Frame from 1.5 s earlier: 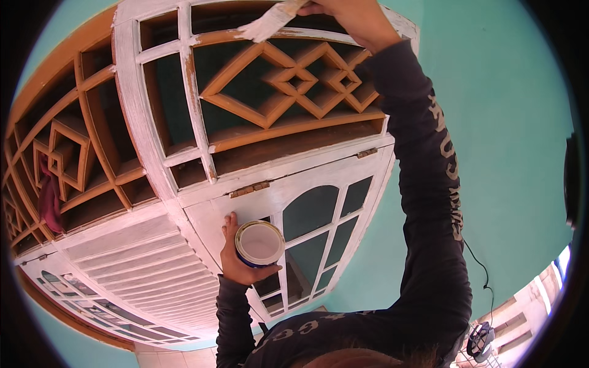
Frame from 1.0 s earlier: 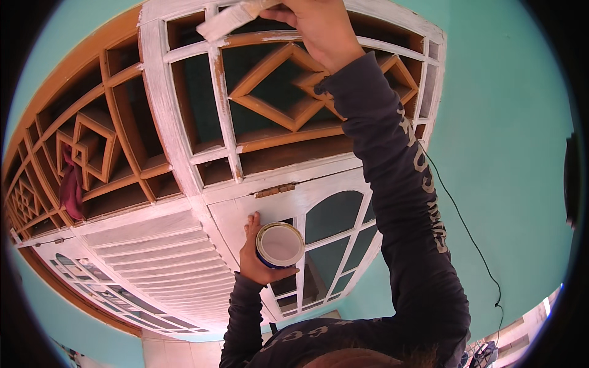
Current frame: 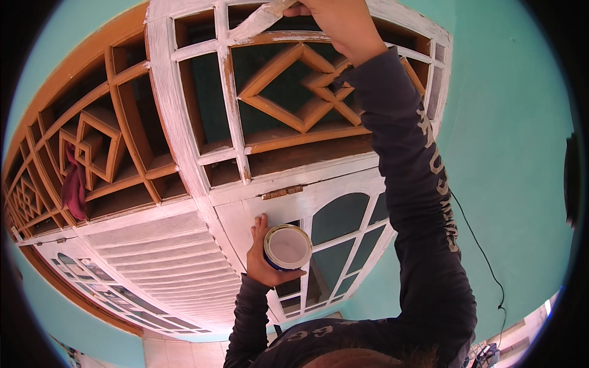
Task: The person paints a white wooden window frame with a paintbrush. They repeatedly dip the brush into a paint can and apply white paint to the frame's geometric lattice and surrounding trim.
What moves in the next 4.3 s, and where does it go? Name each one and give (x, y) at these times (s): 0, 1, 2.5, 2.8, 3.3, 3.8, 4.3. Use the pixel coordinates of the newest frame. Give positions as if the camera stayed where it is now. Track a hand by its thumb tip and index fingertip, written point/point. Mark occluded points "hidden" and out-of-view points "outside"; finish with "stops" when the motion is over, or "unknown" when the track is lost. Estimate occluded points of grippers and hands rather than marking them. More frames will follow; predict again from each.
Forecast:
paintbrush with red-tipped wooden handle: (279, 6) (270, 7) (324, 11) (313, 47) (325, 50) (339, 59) (349, 19)
left hand: (303, 271)/(278, 225) (301, 271)/(274, 224) (299, 271)/(264, 219) (301, 271)/(269, 220) (299, 271)/(275, 226) (299, 272)/(267, 219) (299, 273)/(270, 221)
right hand: outside outside (337, 7)/(338, 7) (320, 59)/(332, 55) (321, 60)/(333, 61) (340, 71)/(353, 73) (365, 10)/(367, 16)

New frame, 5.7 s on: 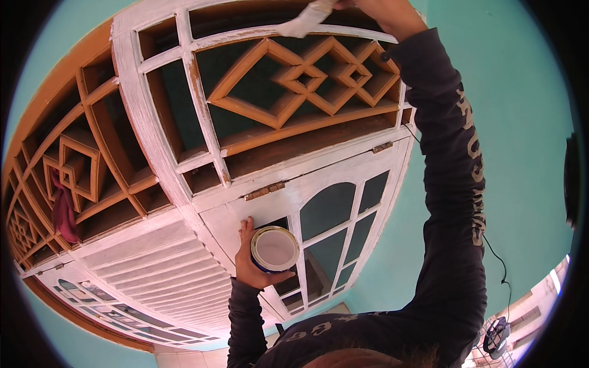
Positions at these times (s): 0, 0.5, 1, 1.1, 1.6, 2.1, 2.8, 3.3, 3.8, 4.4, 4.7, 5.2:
paintbrush with red-tipped wooden handle: (324, 6) (264, 12) (321, 201) (314, 251) (283, 279) (292, 262) (320, 252) (328, 242) (338, 239) (344, 246) (347, 237) (390, 85)
small blue can of white paint: (274, 249) (273, 248) (280, 256) (281, 266) (276, 283) (280, 274) (300, 261) (310, 256) (315, 256) (314, 255) (309, 247) (306, 253)
left hand: (290, 272)/(262, 226) (290, 270)/(257, 223) (301, 275)/(256, 232) (300, 283)/(257, 245) (294, 290)/(252, 266) (291, 282)/(260, 258) (307, 273)/(282, 241) (317, 270)/(294, 238) (319, 269)/(300, 237) (323, 269)/(298, 237) (327, 266)/(298, 232) (330, 273)/(291, 234)
right hand: outside outside (344, 197)/(351, 182) (320, 250)/(327, 236) (286, 281)/(285, 273) (286, 258)/(292, 253) (324, 253)/(325, 247) (329, 241)/(334, 237) (339, 239)/(343, 234) (353, 248)/(351, 241) (359, 235)/(352, 231) (400, 100)/(403, 94)

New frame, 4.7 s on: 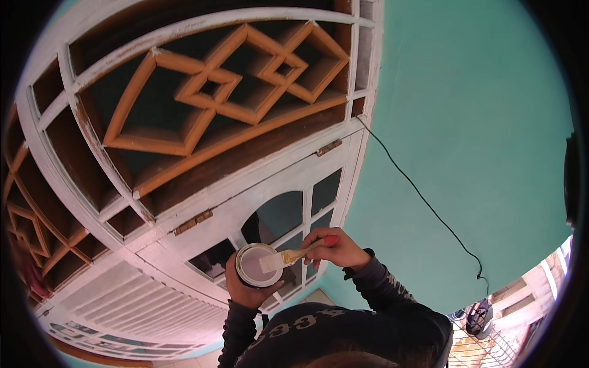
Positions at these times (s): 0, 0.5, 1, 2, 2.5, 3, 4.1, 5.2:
paintbrush with red-tipped wooden handle: (294, 255) (324, 81) (184, 91) (145, 88) (118, 124) (126, 117) (90, 146) (107, 124)
small blue can of white paint: (259, 266) (254, 275) (240, 293) (232, 298) (226, 305) (225, 310) (221, 315) (221, 316)
left hand: (281, 283)/(244, 252) (283, 293)/(235, 257) (268, 308)/(220, 281) (262, 312)/(213, 286) (257, 317)/(206, 295) (254, 320)/(204, 300) (252, 324)/(200, 306) (251, 323)/(198, 306)
right hand: (308, 253)/(300, 247) (339, 101)/(343, 90) (189, 112)/(195, 95) (138, 112)/(141, 100) (123, 147)/(123, 132) (121, 139)/(125, 128) (89, 161)/(93, 152) (100, 143)/(108, 136)

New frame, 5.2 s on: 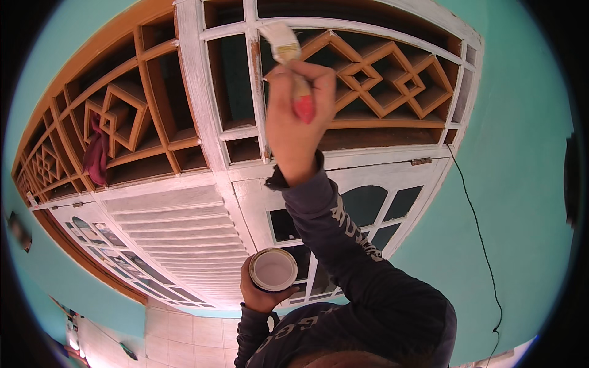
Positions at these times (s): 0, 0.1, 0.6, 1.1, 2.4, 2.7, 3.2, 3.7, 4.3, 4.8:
paintbrush with red-tipped wooden handle: (290, 62) (289, 60) (285, 57) (274, 57) (399, 12) (272, 2) (308, 12) (343, 16) (361, 33) (377, 51)
small blue can of white paint: (272, 270) (275, 270) (274, 270) (270, 272) (272, 273) (282, 271) (290, 271) (297, 269) (284, 255) (289, 256)
left hand: (296, 288)/(256, 254) (296, 287)/(257, 254) (296, 287)/(256, 254) (293, 289)/(252, 255) (294, 290)/(257, 256) (302, 290)/(269, 254) (308, 292)/(280, 254) (313, 291)/(288, 251) (303, 278)/(274, 235) (305, 281)/(278, 236)
right hand: (276, 71)/(286, 69) (273, 70)/(282, 68) (275, 58)/(287, 62) (272, 54)/(281, 61) outside outside outside outside outside (369, 54)/(386, 54)

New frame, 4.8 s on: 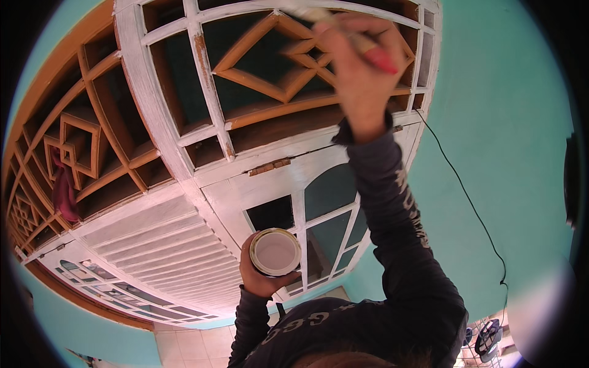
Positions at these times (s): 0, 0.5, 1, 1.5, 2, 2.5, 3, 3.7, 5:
paintbrush with red-tipped wooden handle: (329, 22) (279, 53) (276, 42) (255, 47) (335, 34) (326, 41) (362, 42) (358, 40) (321, 38)
small blue can of white paint: (275, 253) (269, 265) (269, 268) (271, 268) (276, 268) (275, 267) (274, 267) (266, 260) (278, 255)
left hand: (297, 274)/(259, 234) (290, 284)/(254, 250) (291, 286)/(254, 253) (293, 287)/(255, 254) (299, 287)/(261, 252) (298, 287)/(259, 251) (299, 286)/(258, 250) (293, 278)/(248, 243) (303, 274)/(263, 237)
right hand: (321, 26)/(339, 23) (262, 61)/(283, 62) (260, 51)/(280, 52) (256, 47)/(276, 48) (317, 38)/(337, 40) (316, 42)/(336, 43) (350, 43)/(366, 49) (341, 43)/(358, 48) (319, 41)/(338, 44)

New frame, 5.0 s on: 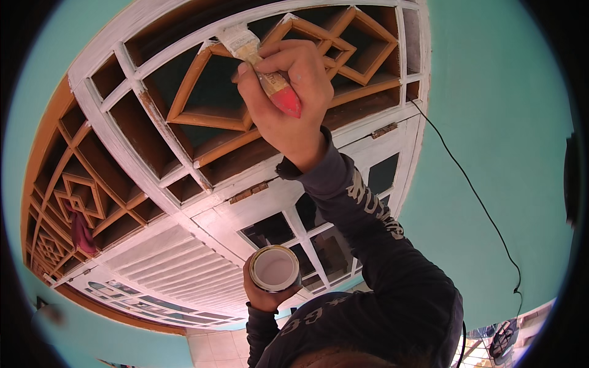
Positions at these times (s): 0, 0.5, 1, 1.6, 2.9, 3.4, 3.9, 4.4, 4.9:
paintbrush with red-tipped wooden handle: (253, 60) (287, 45) (355, 27) (304, 4) (361, 16) (382, 29) (358, 25) (410, 37) (386, 234)
small blue can of white paint: (274, 270) (279, 267) (278, 268) (281, 268) (279, 241) (280, 241) (280, 240) (280, 238) (308, 266)
left hand: (300, 287)/(260, 253) (304, 286)/(265, 251) (303, 288)/(265, 252) (305, 287)/(267, 252) (303, 262)/(254, 219) (304, 260)/(242, 217) (304, 259)/(242, 217) (302, 256)/(239, 216) (328, 284)/(298, 250)
right hand: (254, 62)/(273, 61) (279, 49)/(295, 48) (347, 29)/(365, 29) outside (367, 16)/(377, 18) (379, 29)/(390, 29) (361, 29)/(377, 26) (413, 43)/(422, 45) (393, 235)/(396, 228)

